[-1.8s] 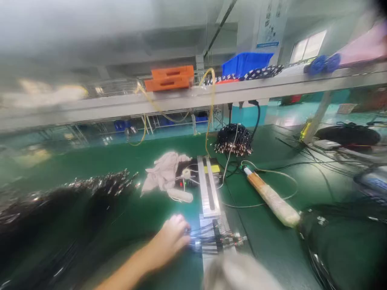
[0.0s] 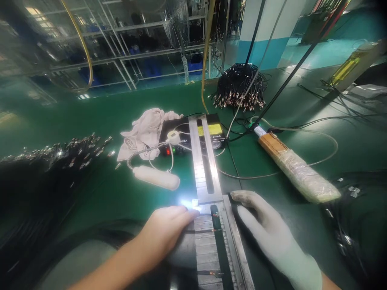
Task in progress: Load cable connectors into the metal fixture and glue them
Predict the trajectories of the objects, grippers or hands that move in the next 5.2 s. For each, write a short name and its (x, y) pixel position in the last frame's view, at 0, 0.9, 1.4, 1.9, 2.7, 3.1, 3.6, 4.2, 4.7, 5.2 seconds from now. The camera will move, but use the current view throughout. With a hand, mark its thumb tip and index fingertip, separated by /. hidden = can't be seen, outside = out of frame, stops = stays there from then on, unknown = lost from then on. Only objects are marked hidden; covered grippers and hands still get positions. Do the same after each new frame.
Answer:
bundle of black cables with metal connectors: (132, 238) (130, 248) (135, 247) (131, 248) (132, 249) (134, 249) (130, 256) (134, 259) (127, 250) (129, 249)
left hand: (185, 219)/(199, 217) (188, 232)/(195, 226) (193, 244)/(204, 229) (177, 229)/(197, 225) (191, 235)/(203, 235) (195, 236)/(205, 231) (198, 231)/(217, 227) (188, 267)/(194, 279) (173, 245)/(196, 237) (173, 254)/(196, 238)
right hand: (239, 206)/(233, 199) (238, 207)/(231, 202) (238, 207)/(230, 202) (238, 207)/(231, 204) (248, 228)/(238, 224) (247, 228)/(237, 226) stops

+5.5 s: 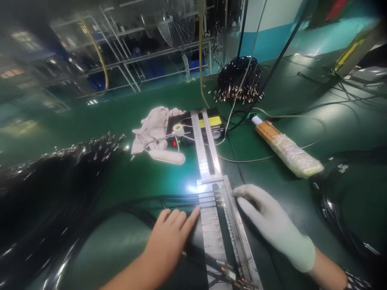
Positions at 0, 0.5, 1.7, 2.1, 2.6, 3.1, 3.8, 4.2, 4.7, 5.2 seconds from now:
bundle of black cables with metal connectors: (147, 218) (144, 230) (148, 217) (150, 216) (151, 220) (146, 238) (150, 230) (145, 224) stops
left hand: (178, 228)/(198, 209) (179, 238)/(177, 255) (194, 218)/(202, 210) (195, 217)/(205, 210) (188, 225)/(203, 213) (189, 280)/(191, 286) (208, 237)/(212, 245) (189, 224)/(204, 218) (191, 223)/(205, 217) (186, 235)/(204, 220)
right hand: (240, 197)/(234, 200) (241, 203)/(234, 205) (242, 202)/(235, 203) (242, 201)/(235, 202) (242, 200)/(235, 202) (245, 211)/(238, 214) (246, 207)/(238, 211) (245, 207)/(239, 212) (246, 208)/(237, 210) (245, 211)/(232, 212)

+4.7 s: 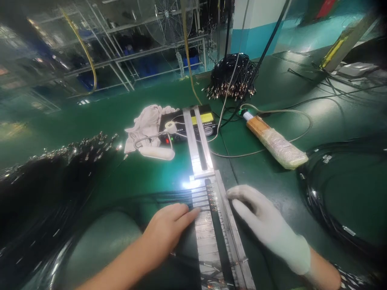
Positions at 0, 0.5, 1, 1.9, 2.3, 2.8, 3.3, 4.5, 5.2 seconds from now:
bundle of black cables with metal connectors: (138, 217) (138, 220) (139, 233) (137, 221) (137, 219) (140, 216) (139, 233) (141, 220) (138, 230)
left hand: (183, 216)/(197, 211) (179, 229)/(196, 214) (205, 260)/(208, 270) (186, 228)/(200, 223) (187, 222)/(201, 220) (191, 223)/(203, 222) (188, 266)/(199, 255) (182, 228)/(203, 223) (179, 267)/(188, 271)
right hand: (235, 200)/(227, 203) (235, 203)/(223, 204) (226, 226)/(223, 224) (234, 204)/(230, 203) (233, 203)/(229, 205) (232, 204)/(227, 205) (236, 257)/(225, 258) (243, 217)/(235, 218) (243, 221)/(238, 227)

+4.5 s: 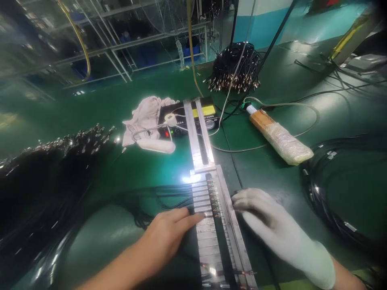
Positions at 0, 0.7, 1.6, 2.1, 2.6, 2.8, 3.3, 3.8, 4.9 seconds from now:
bundle of black cables with metal connectors: (140, 213) (138, 224) (142, 215) (139, 241) (140, 276) (140, 269) (119, 256) (130, 260) (146, 230)
left hand: (182, 222)/(204, 217) (179, 260)/(188, 264) (197, 231)/(210, 229) (208, 278)/(215, 254) outside/(212, 252) outside/(152, 258) (152, 256)/(163, 232) (162, 243)/(170, 237) (178, 222)/(197, 213)
right hand: (245, 212)/(237, 213) (244, 216)/(239, 221) (242, 212)/(236, 217) (228, 211)/(220, 197) (223, 194)/(221, 183) (244, 197)/(241, 185) (242, 197)/(239, 187) (241, 198)/(237, 192) (245, 216)/(222, 208)

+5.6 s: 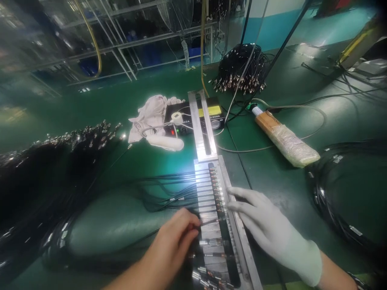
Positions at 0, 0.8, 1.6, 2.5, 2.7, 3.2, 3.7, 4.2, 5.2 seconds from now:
bundle of black cables with metal connectors: (148, 234) (149, 227) (143, 245) (150, 233) (151, 230) (148, 238) (147, 247) (146, 245) (149, 239)
left hand: (192, 228)/(198, 233) (200, 227)/(207, 221) (214, 232)/(215, 238) (193, 234)/(207, 226) (199, 231)/(210, 223) (192, 233)/(207, 223) (206, 255)/(206, 264) (197, 249)/(203, 254) (196, 238)/(210, 231)
right hand: (244, 211)/(228, 205) (244, 209)/(230, 206) (231, 232)/(229, 233) (242, 204)/(239, 191) (242, 204)/(239, 193) (248, 221)/(230, 224) (236, 263)/(233, 261) (242, 237)/(234, 226) (244, 220)/(234, 221)

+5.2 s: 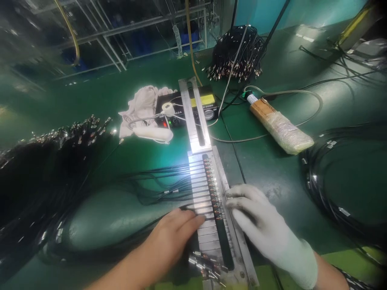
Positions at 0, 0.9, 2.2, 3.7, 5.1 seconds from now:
bundle of black cables with metal connectors: (142, 232) (124, 254) (131, 244) (134, 253) (128, 255)
left hand: (189, 228)/(204, 221) (174, 265)/(180, 264) (191, 237)/(199, 233) (187, 261)/(196, 258) (181, 259)/(193, 244)
right hand: (238, 208)/(227, 210) (240, 217)/(229, 221) (242, 216)/(237, 211) (249, 231)/(230, 237) (220, 252)/(225, 252)

